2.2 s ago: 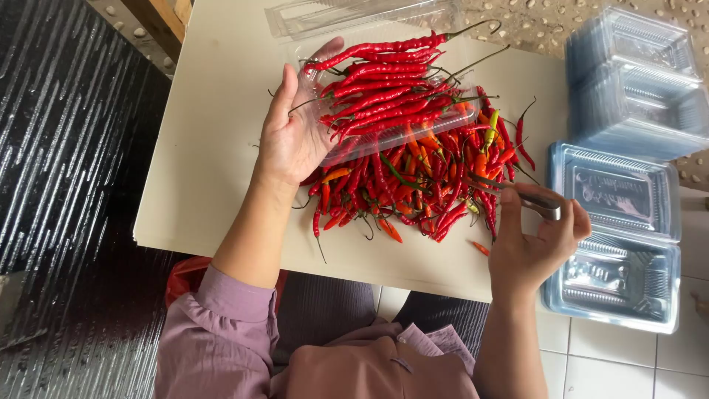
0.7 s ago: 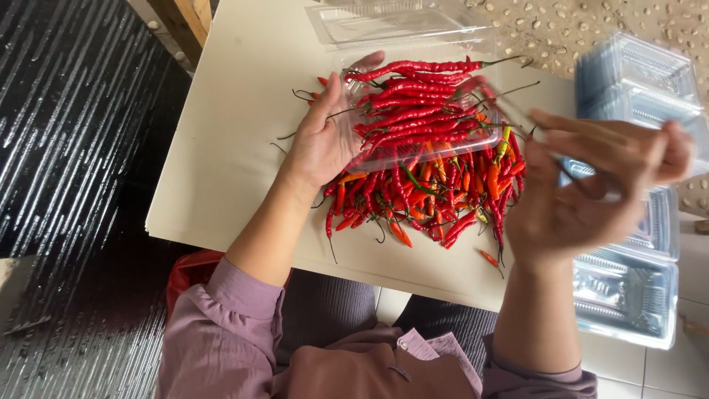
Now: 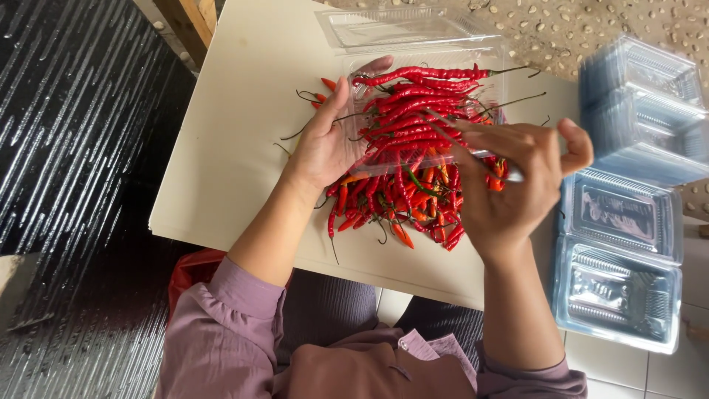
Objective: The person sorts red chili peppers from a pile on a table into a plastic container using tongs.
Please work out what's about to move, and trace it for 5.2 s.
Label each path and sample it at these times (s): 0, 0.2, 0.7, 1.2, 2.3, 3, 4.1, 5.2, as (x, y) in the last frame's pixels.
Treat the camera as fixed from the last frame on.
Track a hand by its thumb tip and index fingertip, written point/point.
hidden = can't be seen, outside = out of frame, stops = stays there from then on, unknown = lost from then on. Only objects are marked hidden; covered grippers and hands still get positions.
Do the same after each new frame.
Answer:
metal tongs: (471, 142) (496, 134) (589, 198) (497, 208) (546, 208) (539, 203) (620, 128) (526, 96)
curved red chili pepper: hidden hidden hidden hidden hidden (497, 190) (535, 109) (413, 96)
left hand: (346, 79)/(392, 60) (347, 79)/(390, 61) (335, 72)/(381, 53) (337, 72)/(382, 52) (336, 72)/(381, 52) (335, 72)/(381, 52) (339, 74)/(385, 57) (358, 115)/(391, 65)
right hand: (454, 136)/(479, 136) (486, 130)/(506, 133) (597, 202)/(624, 209) (495, 202)/(508, 204) (545, 203)/(563, 209) (534, 199)/(551, 203) (655, 136)/(668, 133) (510, 102)/(536, 88)

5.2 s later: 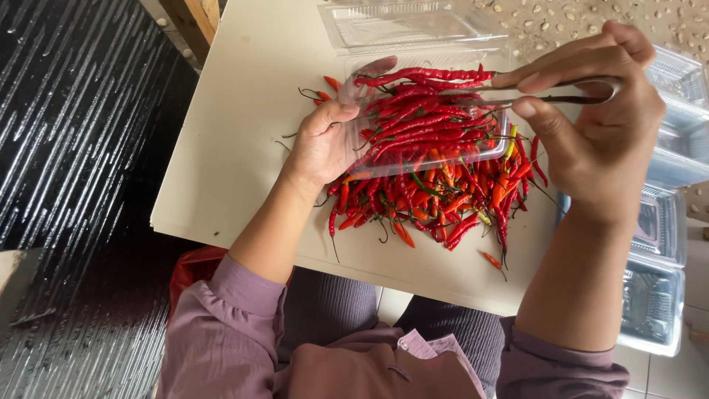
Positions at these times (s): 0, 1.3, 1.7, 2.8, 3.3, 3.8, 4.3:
clear plastic clamshell container: (427, 114) (420, 100) (417, 100) (415, 99) (430, 115) stops
metal tongs: (530, 94) (597, 182) (554, 199) (615, 213) (612, 135) (548, 90) (565, 89)
red chili pepper: hidden hidden (524, 190) (540, 157) (460, 119) (438, 113) (438, 114)
left hand: (360, 113)/(393, 63) (344, 82)/(379, 51) (344, 81)/(379, 48) (343, 80)/(379, 48) (356, 90)/(395, 64) stops
right hand: (513, 101)/(539, 87) (605, 178)/(625, 187) (552, 189)/(557, 195) (639, 213)/(637, 213) (618, 131)/(632, 126) (532, 91)/(591, 132) (552, 86)/(574, 78)

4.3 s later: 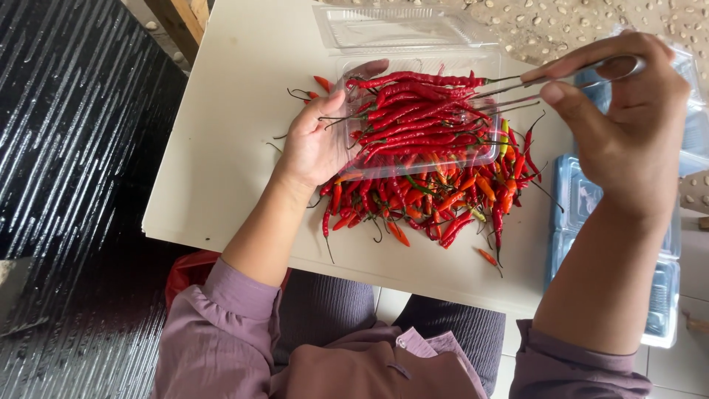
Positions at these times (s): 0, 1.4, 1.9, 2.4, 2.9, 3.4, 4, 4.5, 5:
metal tongs: (552, 84) (535, 190) (524, 193) (509, 199) (506, 201) (500, 204) (549, 196) (594, 201) (656, 190)
slender red chili pepper: hidden hidden hidden hidden hidden hidden (490, 175) (521, 168) (574, 144)
left hand: (346, 94)/(383, 66) (338, 85)/(376, 55) stops
right hand: (539, 81)/(560, 72) (534, 184)/(547, 187) (515, 189)/(527, 189) (495, 196)/(505, 196) (497, 196)/(505, 200) (491, 200)/(496, 201) (545, 194)/(564, 195) (613, 204)/(613, 201) (676, 190)/(682, 195)

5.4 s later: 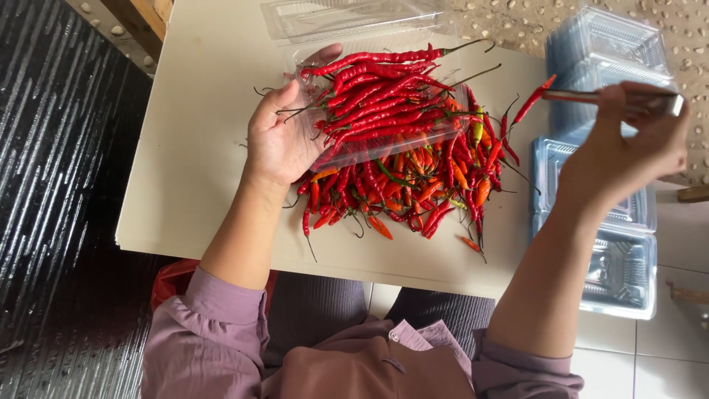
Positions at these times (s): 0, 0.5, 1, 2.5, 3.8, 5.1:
metal tongs: (609, 100) (546, 84) (511, 166) (460, 132) (481, 103) (524, 176)
left hand: (298, 82)/(338, 49) (294, 81)/(334, 47) (300, 81)/(337, 48) (298, 83)/(334, 53) (303, 88)/(339, 56) (288, 75)/(325, 40)
right hand: (618, 87)/(629, 88) (545, 77)/(554, 73) (505, 157)/(518, 159) (453, 128)/(462, 135) (476, 100)/(542, 71) (525, 168)/(544, 174)

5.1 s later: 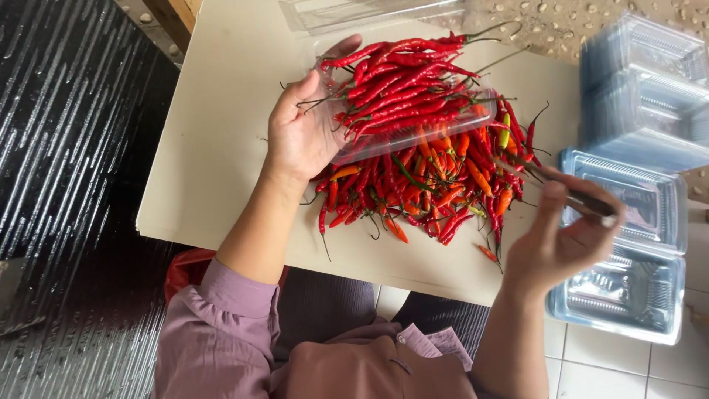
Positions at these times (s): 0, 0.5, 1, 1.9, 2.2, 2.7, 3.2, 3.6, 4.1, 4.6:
clear plastic clamshell container: (403, 91) (391, 80) (393, 81) (400, 97) (404, 102) (416, 111) (412, 108) (417, 112) stops
metal tongs: (556, 190) (548, 180) (550, 192) (616, 163) (591, 146) (523, 114) (502, 144) (539, 102) (542, 82) (557, 76)
long wrinkled red chili pepper: hidden hidden hidden (528, 82) (490, 79) (428, 92) (419, 92) (412, 92) (423, 86) (429, 65)
left hand: (318, 72)/(358, 38) (306, 67)/(345, 32) (308, 68)/(347, 33) (314, 72)/(356, 40) (323, 77)/(362, 46) (334, 88)/(376, 58) (331, 83)/(374, 53) (334, 85)/(378, 59) stops
right hand: (557, 181)/(578, 188) (542, 170)/(555, 176) (541, 183)/(552, 185) (643, 168)/(655, 165) (612, 151)/(625, 143) (506, 118)/(522, 112) (494, 151)/(510, 143) (536, 102)/(556, 89) (548, 77)/(557, 65) (566, 67)/(579, 63)

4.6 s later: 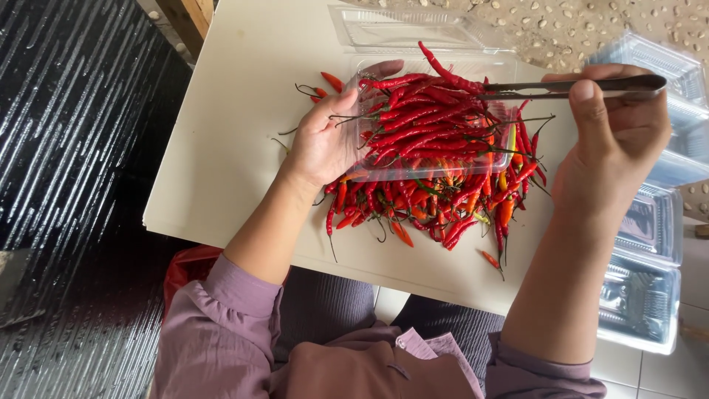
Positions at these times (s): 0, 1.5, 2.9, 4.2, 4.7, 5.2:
clear plastic clamshell container: (434, 117) (437, 122) (418, 96) (420, 102) (434, 123) (434, 118)
metal tongs: (571, 89) (523, 94) (568, 187) (655, 205) (606, 135) (571, 140)
long wrinkled red chili pepper: (446, 73) (417, 108) hidden hidden hidden hidden
very long red chili pepper: hidden hidden hidden (598, 95) (456, 64) (426, 83)
left hand: (359, 92)/(400, 66) (362, 95)/(404, 70) (338, 76)/(378, 47) (342, 81)/(379, 49) (358, 94)/(403, 72) (352, 96)/(387, 84)
right hand: (581, 80)/(592, 77) (513, 88)/(529, 81) (570, 175)/(582, 180) (694, 221)/(692, 215) (612, 141)/(642, 137) (578, 151)/(606, 143)

